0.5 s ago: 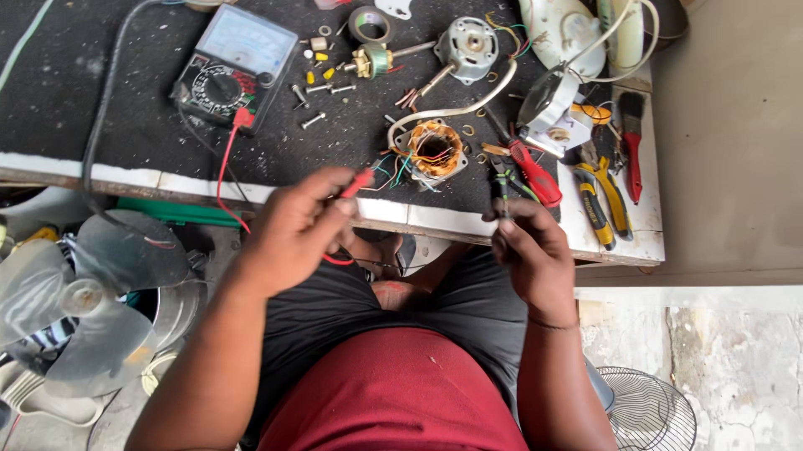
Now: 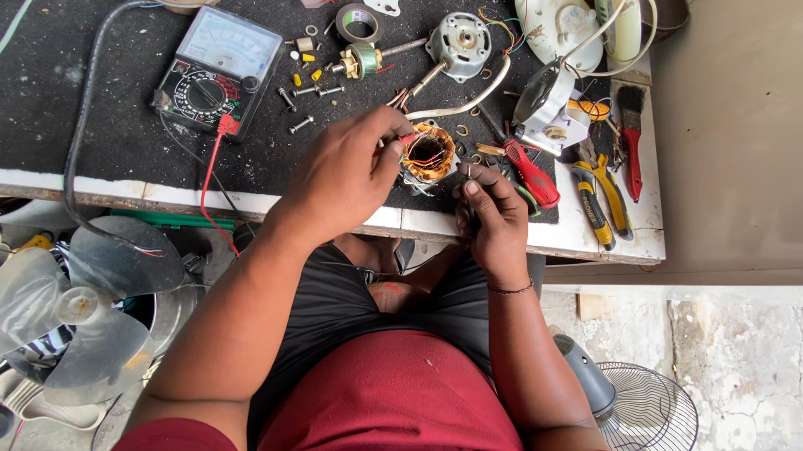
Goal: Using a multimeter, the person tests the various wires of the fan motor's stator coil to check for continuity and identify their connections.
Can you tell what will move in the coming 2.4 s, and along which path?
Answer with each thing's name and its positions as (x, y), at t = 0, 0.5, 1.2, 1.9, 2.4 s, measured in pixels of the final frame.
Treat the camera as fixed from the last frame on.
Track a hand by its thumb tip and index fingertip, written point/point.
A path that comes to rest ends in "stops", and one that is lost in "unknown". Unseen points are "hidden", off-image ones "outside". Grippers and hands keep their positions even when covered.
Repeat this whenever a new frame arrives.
red multimeter probe: (399, 144) (401, 137) (374, 162) (373, 161) (367, 164)
black multimeter probe: (470, 190) (468, 192) (451, 203) stops
left hand: (399, 141)/(412, 129) (400, 133)/(424, 121) (377, 156)/(401, 138) (376, 158)/(398, 137) (371, 157)/(395, 135)
right hand: (472, 185)/(466, 168) (466, 187)/(464, 169) (445, 204)/(448, 182) (440, 202)/(442, 189) (439, 204)/(443, 191)

